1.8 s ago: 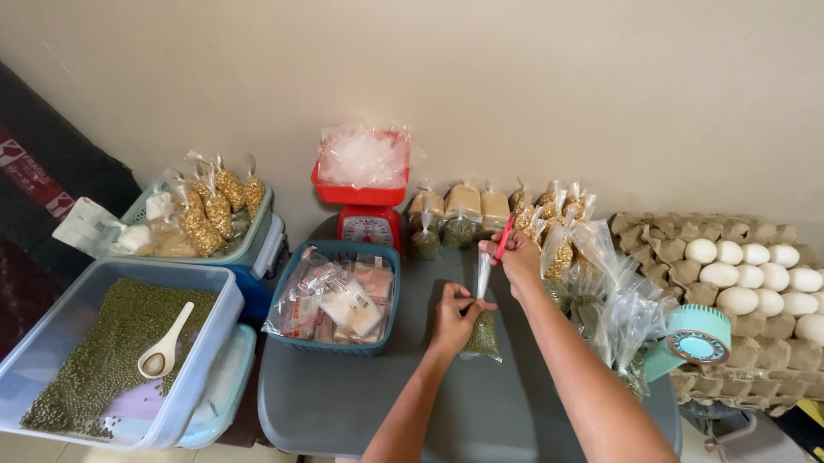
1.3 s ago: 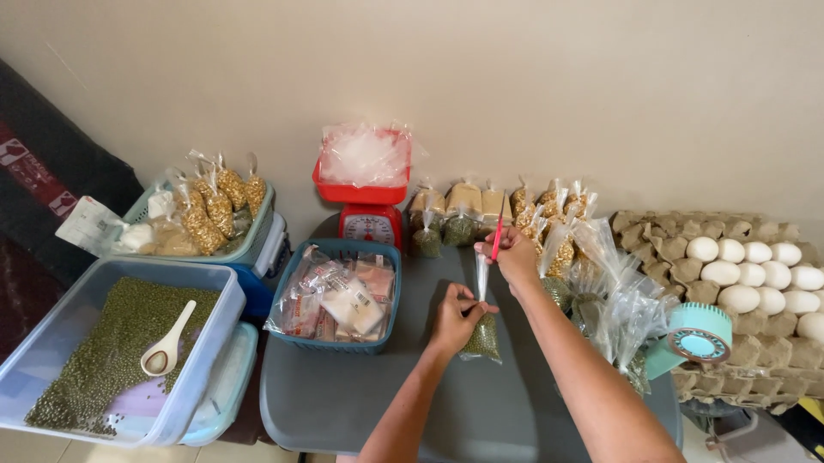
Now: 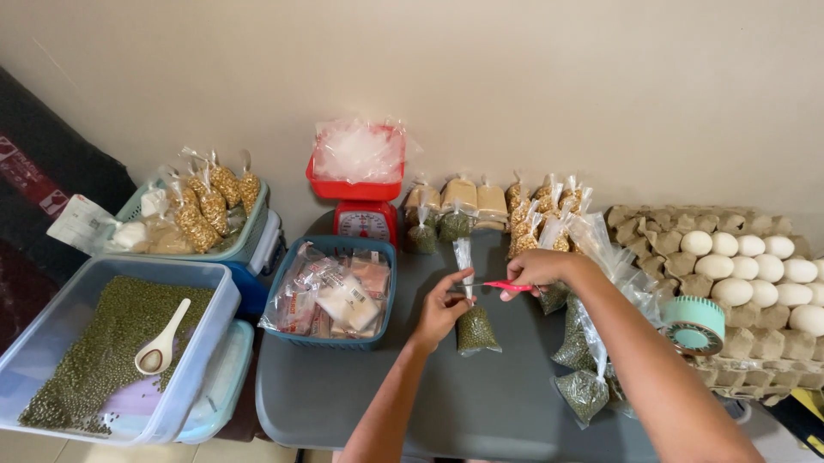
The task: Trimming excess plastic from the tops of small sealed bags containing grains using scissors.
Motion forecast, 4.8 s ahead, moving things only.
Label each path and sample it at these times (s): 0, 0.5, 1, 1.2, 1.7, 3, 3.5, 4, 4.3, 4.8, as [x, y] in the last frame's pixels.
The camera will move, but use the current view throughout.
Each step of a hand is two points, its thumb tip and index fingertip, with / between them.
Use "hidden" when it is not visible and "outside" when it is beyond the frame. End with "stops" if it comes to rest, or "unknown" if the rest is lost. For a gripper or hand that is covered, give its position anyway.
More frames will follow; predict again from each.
red-handled scissors: [502, 286] [493, 282] [493, 283] [493, 284] [495, 289] [496, 270] [493, 271] [494, 270] stops
left hand: [473, 301]/[472, 264] [475, 305]/[472, 268] [475, 306]/[473, 271] [476, 306]/[474, 273] [476, 308]/[477, 273] [409, 166]/[405, 166] [369, 150]/[355, 156] [374, 147]/[364, 135] [396, 143]/[376, 116] [493, 332]/[490, 307]
right hand: [505, 299]/[515, 292] [497, 296]/[507, 289] [499, 298]/[507, 290] [500, 298]/[508, 290] [504, 303]/[512, 295] [482, 275]/[488, 281] [481, 275]/[488, 282] [481, 273]/[486, 280] [483, 271]/[488, 279] [487, 271]/[492, 282]

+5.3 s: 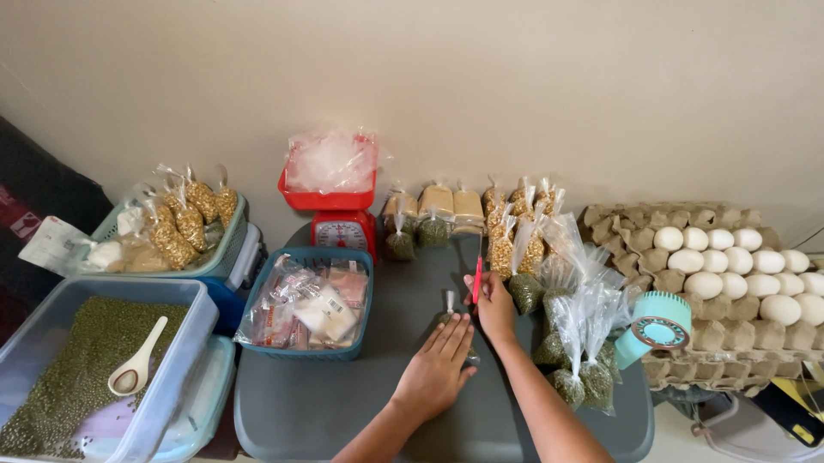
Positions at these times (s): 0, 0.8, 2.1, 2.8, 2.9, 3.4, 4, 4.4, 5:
red-handled scissors: [478, 274] [480, 274] [482, 273] [482, 274] [481, 274] [480, 276] [482, 276] [485, 275] [496, 289]
small bag of green mung beans: [458, 333] [455, 333] [438, 233] [439, 234] [440, 237] [433, 244] stops
left hand: [475, 368]/[472, 326] [473, 357]/[445, 320] [446, 244]/[431, 226] [443, 252]/[425, 219] [448, 246]/[426, 220] [466, 289]/[450, 255] [463, 286]/[450, 254] [446, 276]/[451, 259] [493, 289]/[499, 290]
right hand: [467, 278]/[473, 289] [467, 276]/[472, 283] [467, 276]/[469, 283] [466, 275]/[469, 284] [468, 277]/[471, 284] [467, 277]/[471, 285] [469, 278]/[472, 286] [472, 274]/[475, 284] [468, 294]/[492, 279]

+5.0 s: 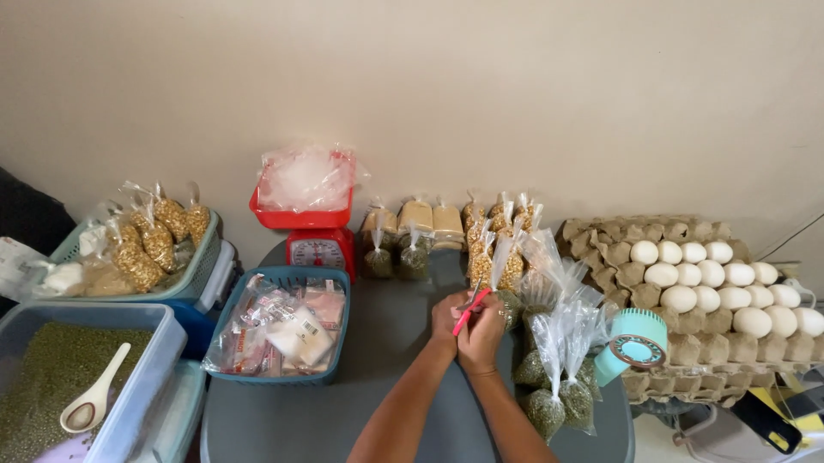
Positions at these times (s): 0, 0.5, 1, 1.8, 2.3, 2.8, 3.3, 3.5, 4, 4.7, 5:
red-handled scissors: [476, 302] [474, 305] [503, 298] [457, 299] [464, 296] [465, 291] [466, 279] [471, 275] [472, 277] [460, 279] [463, 314]
small bag of green mung beans: [507, 306] [499, 302] [434, 315] [435, 348] [429, 357] [430, 359] [430, 362] [430, 365] [430, 362] [423, 348] [421, 350]
left hand: [475, 301]/[480, 303] [471, 290]/[476, 304] [435, 325]/[429, 299] [436, 320]/[432, 321] [438, 326]/[433, 326] [438, 326]/[432, 328] [438, 331]/[431, 331] [439, 333]/[432, 332] [437, 329]/[432, 329] [414, 318]/[421, 303] [411, 326]/[420, 290]
right hand: [449, 308]/[472, 292] [447, 310]/[470, 294] [494, 289]/[488, 289] [433, 304]/[442, 300] [435, 303]/[446, 304] [437, 296]/[447, 299] [437, 284]/[447, 287] [444, 277]/[453, 281] [447, 273]/[456, 277] [465, 294]/[470, 292] [466, 329]/[477, 323]

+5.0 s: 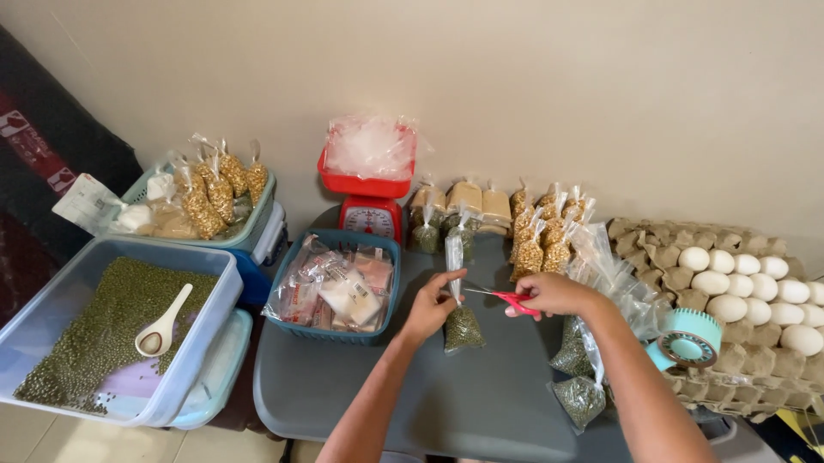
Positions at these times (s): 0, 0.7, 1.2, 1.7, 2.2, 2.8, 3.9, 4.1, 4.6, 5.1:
red-handled scissors: [507, 298] [499, 295] [496, 293] [500, 293] [500, 294] [495, 294] [485, 275] stops
clear plastic bag-top scrap: hidden hidden hidden hidden hidden hidden [381, 160] [340, 123] hidden hidden
left hand: [454, 303]/[467, 270] [468, 315]/[480, 276] [469, 314]/[480, 275] [468, 314]/[482, 275] [468, 313]/[481, 274] [468, 314]/[477, 270] [389, 165]/[387, 152] [358, 143]/[359, 137] [379, 159]/[376, 164] [372, 144]/[370, 137]
right hand: [511, 313]/[520, 309] [505, 307]/[508, 305] [505, 306]/[505, 304] [504, 307]/[506, 304] [503, 308]/[507, 305] [501, 308]/[506, 306] [473, 282]/[482, 289] stops

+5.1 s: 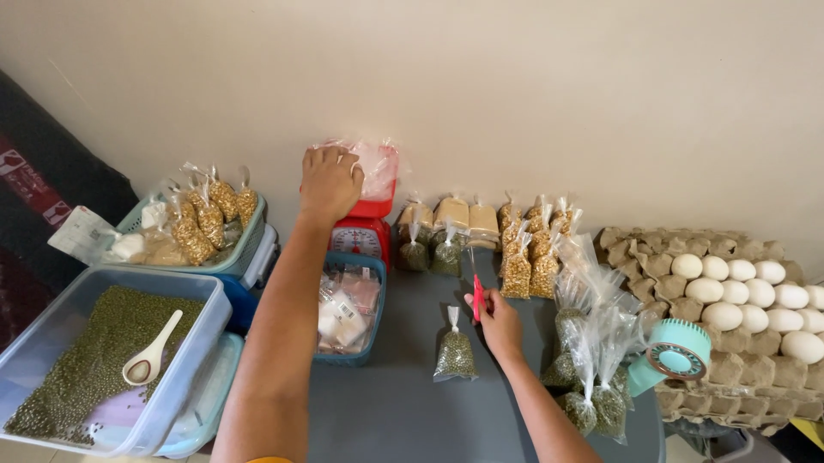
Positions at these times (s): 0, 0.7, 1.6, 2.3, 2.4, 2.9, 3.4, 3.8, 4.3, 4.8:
red-handled scissors: [476, 291] [481, 291] [489, 302] [487, 305] [487, 304] [515, 291] [506, 293] [511, 291] [522, 287] [519, 288]
small bag of green mung beans: [455, 355] [455, 355] [464, 353] [465, 358] [465, 358] [471, 333] [454, 322] [456, 312] [489, 240] [491, 242]
left hand: [358, 166]/[356, 160] [449, 318]/[433, 314] [471, 326]/[466, 322] [475, 333]/[466, 328] [475, 334]/[467, 329] [489, 340]/[470, 321] [477, 328]/[455, 305] [472, 323]/[452, 299] [490, 249]/[482, 228] [490, 247]/[485, 231]
right hand: [465, 297]/[473, 305] [467, 298]/[473, 309] [466, 309]/[477, 304] [465, 308]/[475, 304] [465, 308]/[476, 303] [486, 292]/[494, 293] [483, 291]/[489, 294] [496, 284]/[495, 292] [508, 281]/[500, 289] [505, 282]/[499, 288]

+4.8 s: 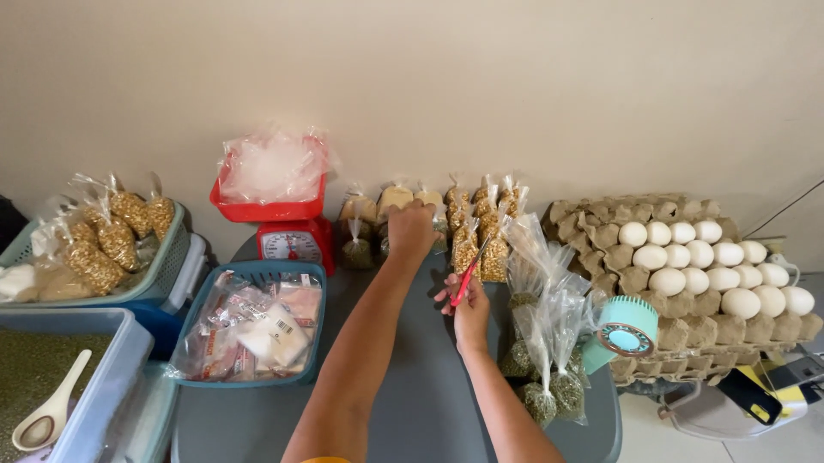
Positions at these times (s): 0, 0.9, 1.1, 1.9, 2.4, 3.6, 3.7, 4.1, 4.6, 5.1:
red-handled scissors: [466, 279] [462, 282] [462, 283] [416, 293] [413, 293] [426, 283] [425, 271] [454, 247] [438, 267] [427, 269]
small bag of green mung beans: [537, 403] [537, 403] [537, 403] [541, 413] [535, 406] [422, 350] [421, 354] [422, 350] [419, 343] [417, 342]
left hand: [437, 236]/[429, 220] [429, 243]/[426, 219] [431, 245]/[426, 222] [565, 408]/[521, 401] [545, 390]/[534, 392] [429, 321]/[420, 318] [431, 323]/[421, 320] [429, 318]/[420, 318] [420, 310]/[414, 312] [423, 309]/[416, 311]
right hand: [452, 274]/[446, 281] [447, 276]/[444, 285] [446, 276]/[443, 286] [409, 302]/[430, 304] [406, 305]/[427, 303] [409, 289]/[413, 286] [403, 275]/[409, 276] [426, 249]/[436, 254] [415, 278]/[422, 274] [403, 284]/[412, 275]

